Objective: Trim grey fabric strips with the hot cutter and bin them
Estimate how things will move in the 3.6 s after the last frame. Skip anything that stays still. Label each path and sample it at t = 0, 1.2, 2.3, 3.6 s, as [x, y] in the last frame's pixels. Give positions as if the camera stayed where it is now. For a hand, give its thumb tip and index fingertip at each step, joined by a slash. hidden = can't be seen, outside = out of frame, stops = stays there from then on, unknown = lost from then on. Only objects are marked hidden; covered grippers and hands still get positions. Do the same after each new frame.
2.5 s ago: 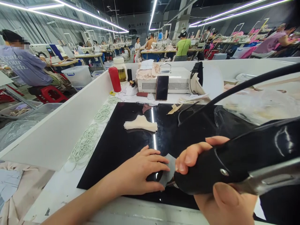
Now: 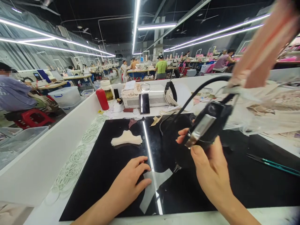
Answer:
black hot cutter: [204, 133] [218, 130] stops
sheer grey fabric piece: [154, 182] [128, 141] [126, 136] [171, 180]
plain white paper template: [217, 171] [217, 171] [217, 171] [224, 178]
left hand: [147, 180]/[149, 173] [126, 142]/[125, 133] [135, 150]/[139, 146] [177, 202]/[174, 187]
right hand: [191, 142]/[188, 132] [137, 144]/[136, 148] [195, 194]/[187, 192] [206, 188]/[208, 172]

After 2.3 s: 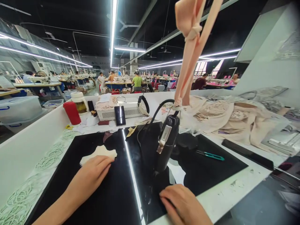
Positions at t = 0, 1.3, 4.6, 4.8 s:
sheer grey fabric piece: [100, 153] [145, 191] hidden hidden
left hand: [109, 166]/[114, 161] [151, 214]/[149, 198] unknown
right hand: [165, 198]/[159, 198] [173, 190]/[175, 174] [151, 124]/[152, 123] [152, 124]/[152, 122]

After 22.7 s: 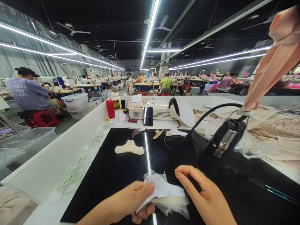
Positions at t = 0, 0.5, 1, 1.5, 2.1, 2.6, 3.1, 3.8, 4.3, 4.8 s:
plain white paper template: [160, 188] [158, 185] [154, 184] [156, 187] [159, 187] [158, 188] [158, 190] [195, 172] [217, 162] hidden
labelled bundle of fabric pieces: [165, 200] [164, 198] [160, 197] [162, 199] [162, 201] [162, 203] [160, 205] [153, 153] [151, 134] [155, 137]
left hand: [159, 181]/[151, 208] [154, 181]/[145, 207] [148, 180]/[142, 207] [154, 180]/[146, 208] [154, 181]/[156, 215] [156, 185]/[156, 215] [160, 188]/[155, 223] unknown
right hand: [177, 175]/[176, 177] [184, 180]/[178, 190] [174, 189]/[174, 195] [178, 187]/[176, 198] [177, 186]/[176, 198] [179, 187]/[177, 197] [170, 192]/[168, 185] unknown

